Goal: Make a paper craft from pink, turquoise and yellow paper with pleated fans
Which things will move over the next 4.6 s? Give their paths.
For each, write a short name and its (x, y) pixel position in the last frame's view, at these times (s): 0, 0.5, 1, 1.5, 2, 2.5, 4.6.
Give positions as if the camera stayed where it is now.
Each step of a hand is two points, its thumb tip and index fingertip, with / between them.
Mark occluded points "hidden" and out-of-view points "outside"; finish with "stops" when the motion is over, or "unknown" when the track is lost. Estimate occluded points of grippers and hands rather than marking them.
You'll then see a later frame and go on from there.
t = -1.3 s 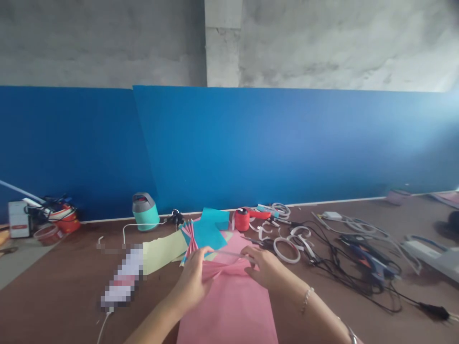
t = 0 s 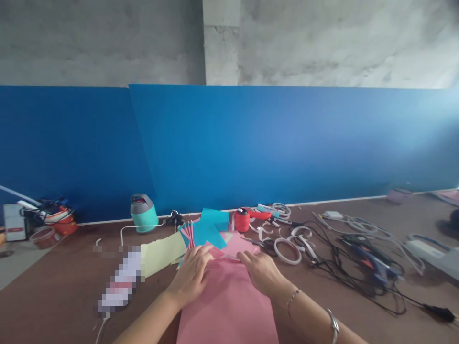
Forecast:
pleated pink paper: (225, 265) (229, 260) (230, 275) (229, 275) (228, 288) (226, 274) (218, 271)
strip of white tape: (226, 254) (229, 258) (229, 271) (229, 272) (229, 286) (226, 255) (216, 270)
left hand: (204, 267)/(213, 261) (207, 263)/(222, 259) (209, 276)/(219, 276) (209, 276)/(218, 274) (204, 294)/(216, 292) (203, 273)/(213, 257) (206, 271)/(201, 275)
right hand: (253, 266)/(241, 262) (253, 266)/(238, 260) (255, 277)/(241, 271) (254, 274)/(242, 267) (258, 288)/(244, 281) (254, 268)/(240, 258) unknown

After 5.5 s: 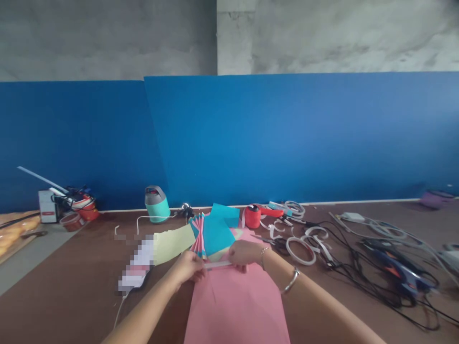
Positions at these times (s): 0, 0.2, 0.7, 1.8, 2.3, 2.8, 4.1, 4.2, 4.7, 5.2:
pleated pink paper: (221, 265) (221, 264) (221, 265) (223, 264) (223, 264) (231, 263) (238, 263) stops
strip of white tape: (218, 265) (218, 264) (218, 264) (219, 264) (219, 264) hidden (239, 263) stops
left hand: (209, 263)/(203, 268) (210, 262)/(203, 268) (209, 261)/(204, 269) (208, 261)/(204, 272) (202, 264)/(200, 266) (227, 288)/(228, 263) (230, 295)/(224, 267) stops

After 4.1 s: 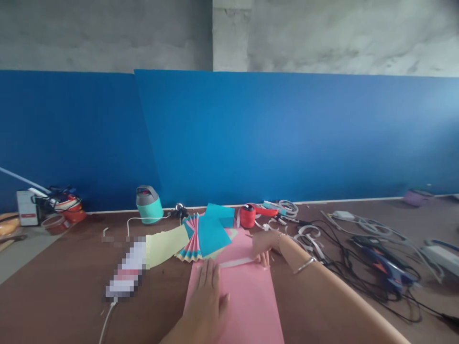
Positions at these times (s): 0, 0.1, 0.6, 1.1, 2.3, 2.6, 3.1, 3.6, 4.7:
pleated pink paper: (232, 263) (233, 263) (233, 262) (232, 263) (226, 261) (233, 234) (223, 250) (215, 248) (209, 240)
pink, turquoise and yellow pleated fan: (193, 238) (193, 238) (193, 238) (193, 238) (193, 238) (201, 220) (210, 227) stops
left hand: (224, 296)/(218, 268) (224, 295)/(218, 268) (224, 296)/(218, 267) (225, 296)/(217, 268) (214, 277)/(216, 251) (207, 225)/(188, 215) (220, 235)/(224, 239) (188, 227)/(194, 225) (188, 228)/(192, 224)

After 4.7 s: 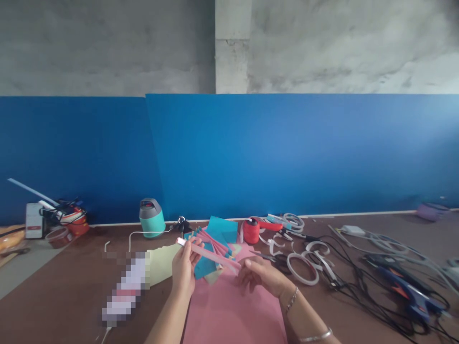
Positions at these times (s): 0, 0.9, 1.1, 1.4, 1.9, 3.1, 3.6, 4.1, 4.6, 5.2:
pleated pink paper: (211, 256) (210, 257) (211, 259) (210, 259) (219, 228) (220, 225) (220, 226) (218, 228) (207, 232) (200, 239)
left hand: (190, 243)/(194, 238) (190, 242)/(192, 238) (191, 241)/(193, 238) (190, 241)/(193, 238) (226, 260)/(226, 262) (225, 264)/(229, 264) (223, 263)/(226, 267) (224, 261)/(227, 266) (222, 252)/(225, 260) (225, 256)/(225, 260)
right hand: (242, 262)/(238, 273) (238, 265)/(233, 277) (236, 276)/(235, 284) (236, 276)/(235, 282) (234, 253)/(234, 260) (229, 263)/(224, 266) (228, 263)/(224, 268) (227, 260)/(227, 266) stops

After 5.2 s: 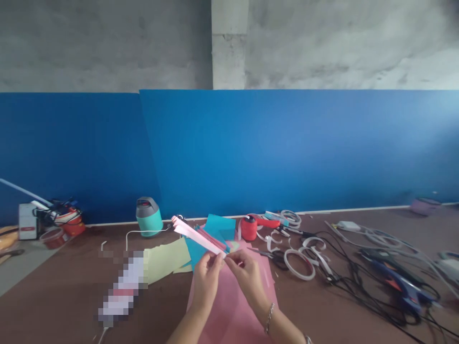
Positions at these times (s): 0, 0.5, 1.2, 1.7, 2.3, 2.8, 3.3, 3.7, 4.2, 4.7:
pleated pink paper: (199, 237) (201, 235) (203, 233) (203, 232) (201, 233) (211, 226) (216, 226) (217, 225) (219, 225) (221, 226)

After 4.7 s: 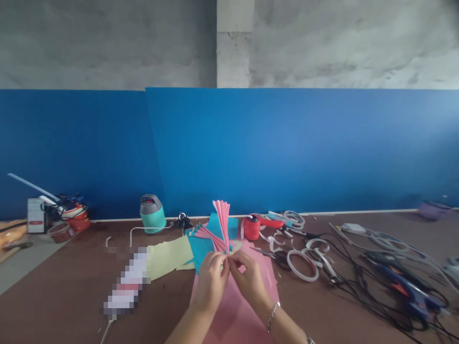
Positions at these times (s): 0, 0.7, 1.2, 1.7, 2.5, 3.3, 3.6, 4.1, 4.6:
pleated pink paper: (224, 225) (221, 225) (212, 231) (213, 233) (214, 233) (224, 227) (224, 230) (211, 233) (217, 231)
yellow paper sheet: (169, 257) (169, 257) (169, 257) (169, 257) (169, 257) (180, 253) stops
left hand: (225, 259)/(230, 260) (226, 258)/(230, 258) (224, 251)/(226, 264) (227, 253)/(227, 266) (226, 254)/(227, 268) (210, 251)/(199, 242) (221, 255)/(226, 257) (224, 259)/(230, 257) (225, 259)/(231, 258)
right hand: (230, 260)/(229, 269) (231, 258)/(231, 266) (228, 260)/(227, 270) (228, 263)/(228, 271) (227, 263)/(225, 276) (233, 254)/(233, 267) (235, 252)/(235, 266) (231, 256)/(230, 265) (231, 256)/(229, 266)

